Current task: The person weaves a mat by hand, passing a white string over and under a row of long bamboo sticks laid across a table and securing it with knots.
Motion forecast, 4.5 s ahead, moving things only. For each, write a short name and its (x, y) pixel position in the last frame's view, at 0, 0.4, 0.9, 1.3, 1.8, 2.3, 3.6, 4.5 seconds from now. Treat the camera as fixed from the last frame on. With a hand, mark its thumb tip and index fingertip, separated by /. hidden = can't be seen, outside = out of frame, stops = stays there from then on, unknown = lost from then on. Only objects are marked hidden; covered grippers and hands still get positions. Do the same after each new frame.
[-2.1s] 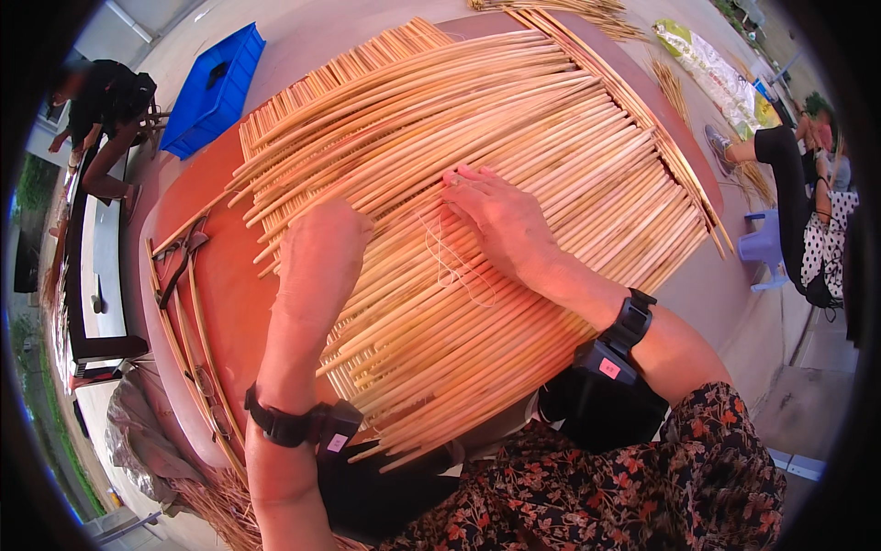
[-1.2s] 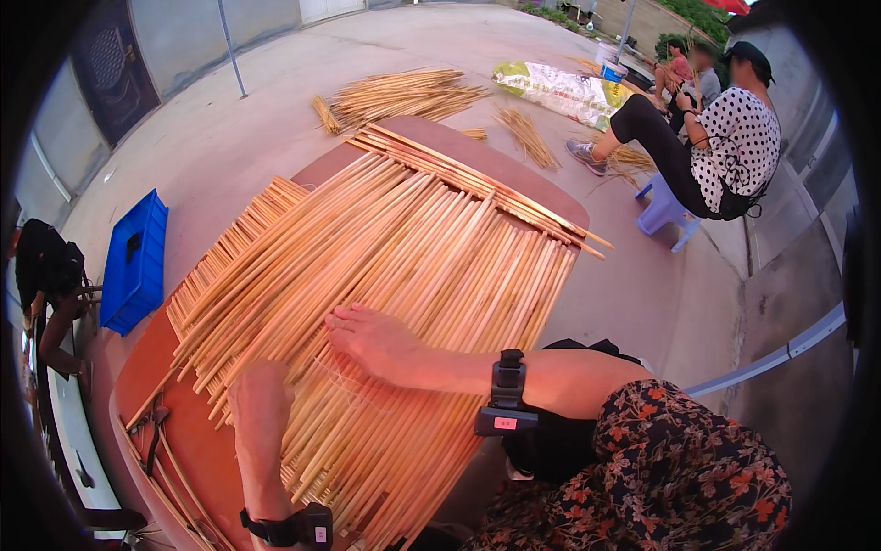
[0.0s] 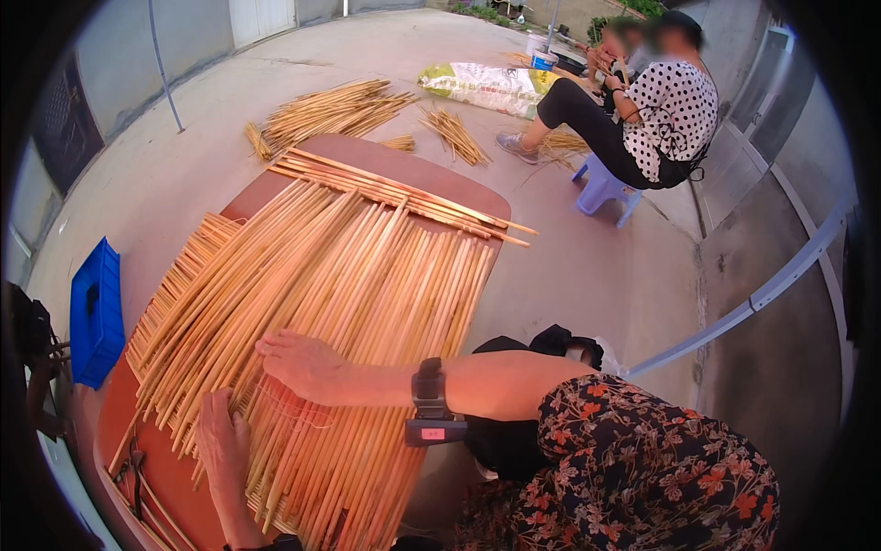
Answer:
white string with needle: (279, 402) (279, 402) (279, 402) (279, 402) (279, 402) (279, 402) (282, 384) (287, 447)
left hand: (232, 415)/(227, 390) (244, 400)/(236, 386) (242, 400)/(235, 385) (235, 405)/(229, 388) (232, 406)/(227, 387) (237, 407)/(229, 387) (252, 402)/(243, 390) (252, 404)/(242, 391)
right hand: (279, 373)/(269, 364) (284, 362)/(277, 353) (290, 340)/(285, 330) (286, 326)/(280, 313) (325, 270)/(322, 257) (321, 261)/(320, 255) (289, 324)/(275, 309) (279, 399)/(279, 392)

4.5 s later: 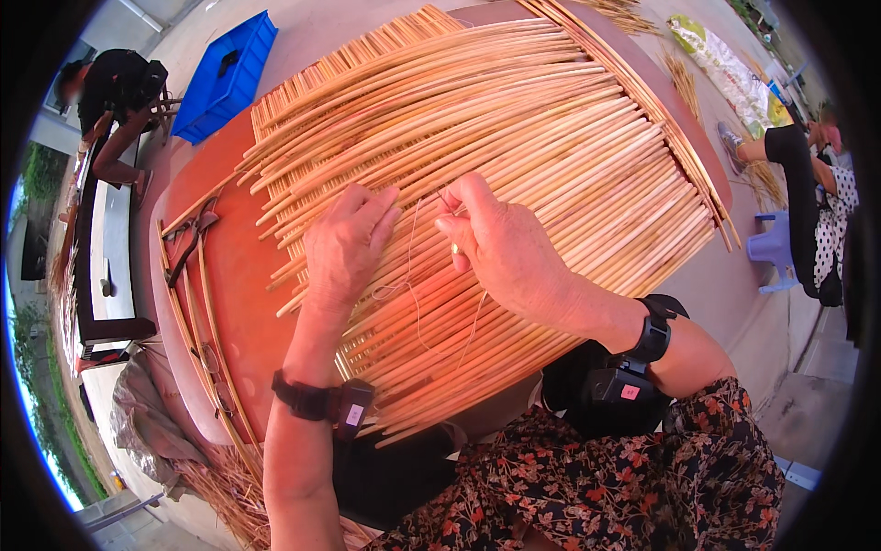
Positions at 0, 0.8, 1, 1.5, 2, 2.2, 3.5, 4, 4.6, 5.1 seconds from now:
white string with needle: (420, 282) (420, 277) (420, 278) (417, 278) (416, 272) (416, 272) (421, 265) (420, 255) (420, 255) (419, 235)
left hand: (396, 213)/(393, 193) (400, 213)/(394, 192) (400, 213)/(395, 192) (400, 213)/(395, 192) (397, 214)/(391, 193) (398, 213)/(394, 193) (405, 214)/(399, 195) (408, 212)/(401, 191) (416, 214)/(408, 193) (409, 210)/(403, 190)
right hand: (445, 224)/(446, 216) (446, 209)/(448, 211) (448, 212)/(447, 208) (449, 216)/(450, 212) (448, 218)/(450, 214) (448, 216)/(449, 213) (437, 211)/(444, 207) (436, 200)/(441, 201) (442, 196)/(448, 198) (436, 169)/(438, 149)

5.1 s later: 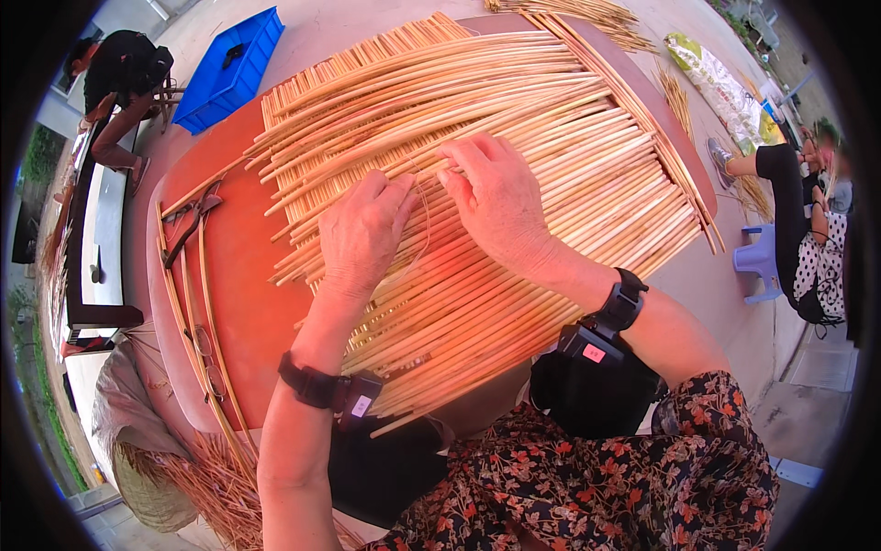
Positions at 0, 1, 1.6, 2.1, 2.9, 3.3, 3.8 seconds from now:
white string with needle: (425, 220) (430, 113) (376, 121) (377, 128) (389, 119) (392, 119) (413, 118)
left hand: (414, 200)/(409, 181) (414, 200)/(408, 184) (409, 194)/(404, 176) (410, 194)/(406, 177) (414, 205)/(410, 186) (458, 239)/(418, 185) (453, 245)/(412, 185)
right hand: (443, 162)/(446, 144) outside (423, 109)/(422, 111) (428, 164)/(440, 160) (432, 90)/(425, 99) (432, 92)/(425, 103) (437, 118)/(442, 128)

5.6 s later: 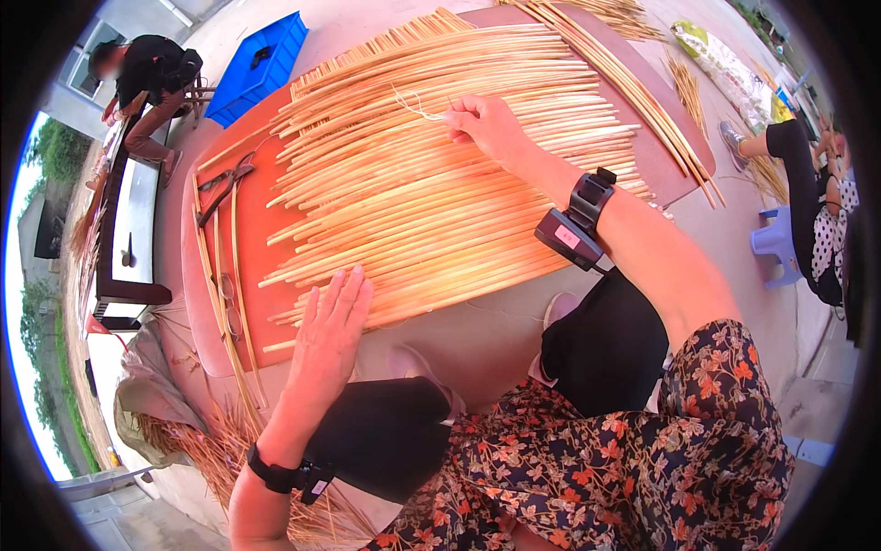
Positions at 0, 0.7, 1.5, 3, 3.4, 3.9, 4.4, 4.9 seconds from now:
white string with needle: (416, 110) (416, 113) (357, 163) (394, 143) (393, 158) (399, 155) (372, 214) (391, 251)
bamboo stick mat: (454, 227) (455, 233) (443, 217) (440, 223) (453, 228) (456, 228) (475, 226) (475, 226)
left hand: (353, 326)/(367, 282) (411, 202)/(377, 157) (394, 200)/(378, 155) (367, 188)/(353, 155) (402, 228)/(364, 183) (388, 212)/(363, 169) (346, 183)/(340, 161) (333, 181)/(341, 165)
right hand: (444, 116)/(446, 124) (449, 123)/(452, 134) (422, 142)/(424, 120) (445, 139)/(448, 122) (453, 144)/(450, 127) (455, 151)/(454, 138) (424, 345)/(425, 329) (674, 385)/(632, 380)

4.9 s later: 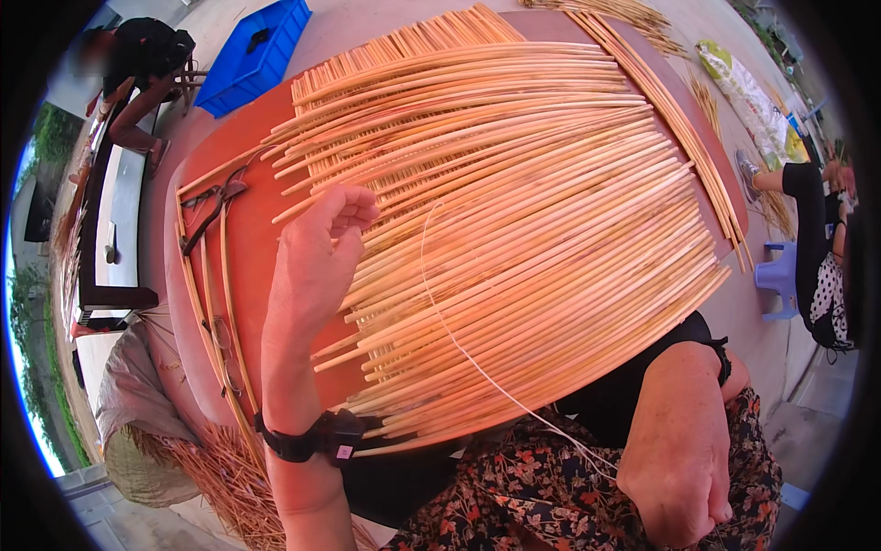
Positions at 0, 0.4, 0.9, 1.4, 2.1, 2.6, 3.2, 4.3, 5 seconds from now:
white string with needle: (461, 351) (455, 290) (456, 276) (440, 278) (460, 276) (459, 277) (446, 282) (479, 224) (484, 237)
left hand: (360, 224)/(371, 202) (404, 206)/(403, 191) (395, 204)/(396, 196) (415, 212)/(422, 185) (425, 208)/(422, 190) (412, 216)/(415, 205) (396, 227)/(400, 205) (390, 215)/(397, 194) (412, 207)/(410, 187)
right hand: (730, 522)/(702, 512) (495, 245)/(509, 234) (502, 205)/(516, 197) (496, 208)/(515, 204) (503, 209)/(516, 195) (507, 206)/(517, 192) (503, 203)/(516, 195) (597, 153)/(601, 127) (603, 155)/(604, 126)

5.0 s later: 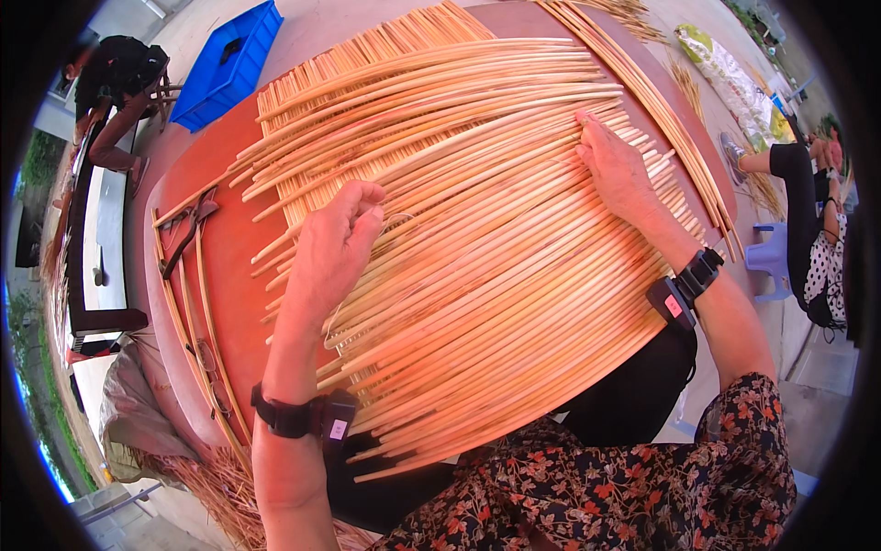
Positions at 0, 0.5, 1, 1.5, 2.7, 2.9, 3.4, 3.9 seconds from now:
white string with needle: (461, 241) (456, 244) (427, 412) (407, 449) (482, 416) (486, 357) (477, 264) (482, 262)
left hand: (381, 218)/(379, 197) (394, 219)/(390, 208) (375, 188)/(384, 195) (376, 285)/(381, 260) (557, 531)/(577, 486) (432, 473)/(445, 423) (372, 239)/(369, 227) (383, 243)/(377, 231)

